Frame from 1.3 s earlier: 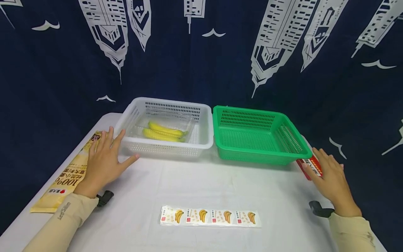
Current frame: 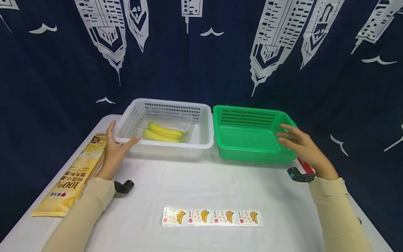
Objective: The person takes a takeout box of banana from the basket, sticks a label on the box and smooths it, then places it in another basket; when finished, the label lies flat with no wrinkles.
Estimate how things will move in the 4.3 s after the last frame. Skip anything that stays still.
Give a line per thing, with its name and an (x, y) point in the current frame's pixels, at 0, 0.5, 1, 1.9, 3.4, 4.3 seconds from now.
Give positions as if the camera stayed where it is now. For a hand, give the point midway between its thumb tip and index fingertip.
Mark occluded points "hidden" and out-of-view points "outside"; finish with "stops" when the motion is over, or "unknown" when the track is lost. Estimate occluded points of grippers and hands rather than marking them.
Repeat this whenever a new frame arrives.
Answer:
right hand: (283, 132) (269, 130) (253, 129) (230, 124) (193, 118) (187, 124)

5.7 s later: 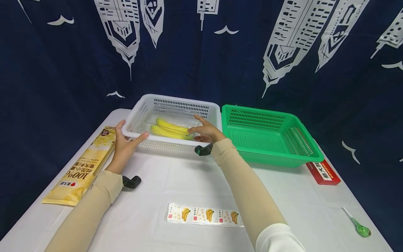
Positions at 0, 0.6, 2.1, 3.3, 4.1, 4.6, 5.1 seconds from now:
clear plastic takeout box of bananas: (174, 124) (175, 119) (192, 115) (207, 140) (215, 167) (222, 182) (220, 180)
right hand: (196, 123) (197, 118) (225, 113) (246, 138) (258, 164) (261, 178) (257, 176)

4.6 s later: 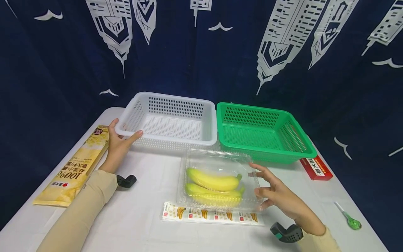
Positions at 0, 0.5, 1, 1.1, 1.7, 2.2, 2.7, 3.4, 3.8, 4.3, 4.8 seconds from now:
left hand: (132, 125) (132, 125) (132, 125) (131, 124) (146, 131) (163, 157) (169, 196) (168, 216) (170, 214) (174, 217) (180, 218)
right hand: (255, 175) (252, 173) (251, 169) (252, 169) (256, 165) (246, 174) (225, 192) (198, 225) (187, 224) (182, 222) (183, 223)

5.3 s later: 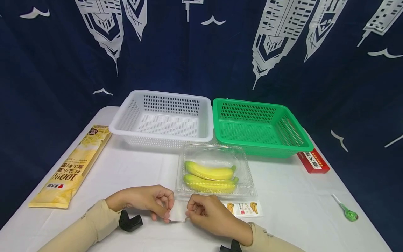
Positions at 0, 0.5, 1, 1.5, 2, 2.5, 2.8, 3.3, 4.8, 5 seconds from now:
banana label sticker: (181, 211) (195, 206) (199, 208) (199, 196) (202, 185) (209, 171) (214, 165) (218, 158) (217, 163) (217, 164)
left hand: (173, 215) (169, 214) (170, 190) (181, 153) (191, 155) stops
right hand: (192, 215) (207, 209) (211, 204) (217, 192) (214, 179) (216, 165) (221, 162) (225, 159) stops

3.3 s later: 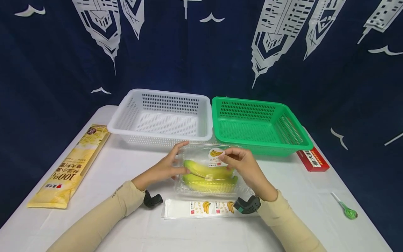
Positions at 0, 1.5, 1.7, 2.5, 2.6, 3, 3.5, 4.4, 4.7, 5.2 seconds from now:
right hand: (224, 158) (226, 162) (226, 161) (221, 161) (224, 160) (245, 152) (277, 142) (324, 135) (322, 140) (312, 142)

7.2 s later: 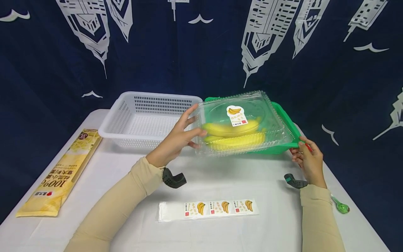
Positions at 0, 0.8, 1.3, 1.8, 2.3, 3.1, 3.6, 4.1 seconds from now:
clear plastic takeout box of bananas: (239, 125) (247, 111) (252, 119) (251, 122) (250, 125) (247, 125) stops
banana label sticker: (237, 115) (249, 103) (255, 110) (254, 115) (252, 119) (249, 116) stops
left hand: (205, 118) (222, 104) (231, 106) (234, 110) (234, 111) (233, 114) (234, 112) (237, 110)

